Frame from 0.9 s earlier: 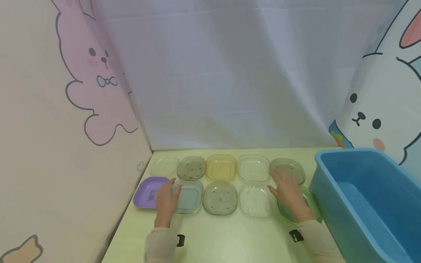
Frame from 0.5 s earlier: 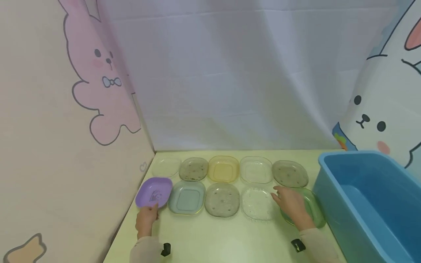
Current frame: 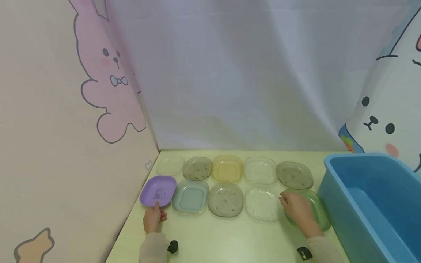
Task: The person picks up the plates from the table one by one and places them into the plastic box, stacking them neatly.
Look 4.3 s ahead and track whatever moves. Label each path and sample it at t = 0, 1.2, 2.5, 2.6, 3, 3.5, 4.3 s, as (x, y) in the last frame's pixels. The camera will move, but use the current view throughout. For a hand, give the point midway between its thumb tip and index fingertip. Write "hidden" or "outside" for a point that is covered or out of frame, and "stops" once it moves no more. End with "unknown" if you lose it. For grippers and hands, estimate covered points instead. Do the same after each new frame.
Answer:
purple square plate: (159, 191) (164, 178) (243, 189) (248, 190) (252, 193) (252, 193) (251, 163)
left hand: (159, 207) (161, 197) (223, 199) (226, 200) (231, 202) (232, 203) (226, 201)
right hand: (279, 198) (281, 201) (272, 193) (273, 195) (273, 202) (273, 202) (275, 175)

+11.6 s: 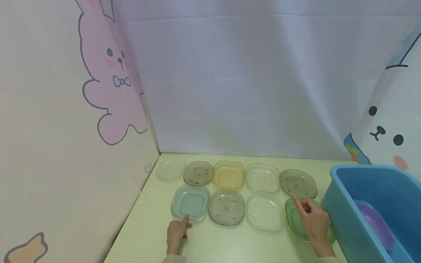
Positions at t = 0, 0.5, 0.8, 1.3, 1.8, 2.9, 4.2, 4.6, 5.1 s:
translucent blue gold-rimmed plate: (191, 202) (190, 202) (190, 202) (190, 194) (206, 192) (242, 196) (251, 204) stops
left hand: (189, 221) (189, 221) (188, 222) (185, 215) (193, 209) (219, 204) (227, 210) stops
right hand: (297, 204) (294, 208) (293, 211) (291, 211) (289, 212) (287, 212) (274, 217) stops

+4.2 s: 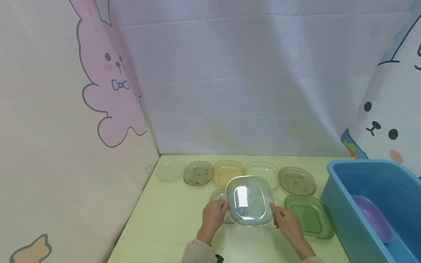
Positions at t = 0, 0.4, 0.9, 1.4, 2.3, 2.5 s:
translucent blue gold-rimmed plate: (250, 201) (250, 200) (249, 199) (249, 197) (254, 189) (256, 183)
right hand: (273, 213) (272, 211) (271, 211) (271, 210) (277, 203) (280, 197)

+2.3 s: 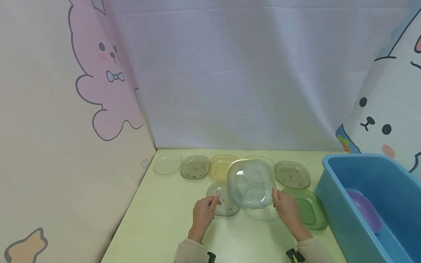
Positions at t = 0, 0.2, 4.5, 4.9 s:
left hand: (220, 200) (219, 200) (222, 213) (224, 215)

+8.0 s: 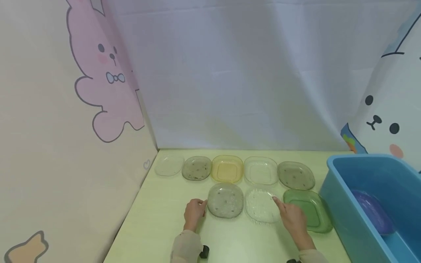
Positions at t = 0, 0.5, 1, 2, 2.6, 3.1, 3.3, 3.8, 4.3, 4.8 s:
smoky gray textured plate: (226, 200) (226, 200) (226, 200) (225, 200) (225, 200) (225, 202) (224, 202) (223, 197) (223, 190) (223, 185)
left hand: (206, 203) (206, 204) (208, 205) (209, 207) (209, 207) (208, 209) (207, 208) (205, 203) (204, 196) (204, 191)

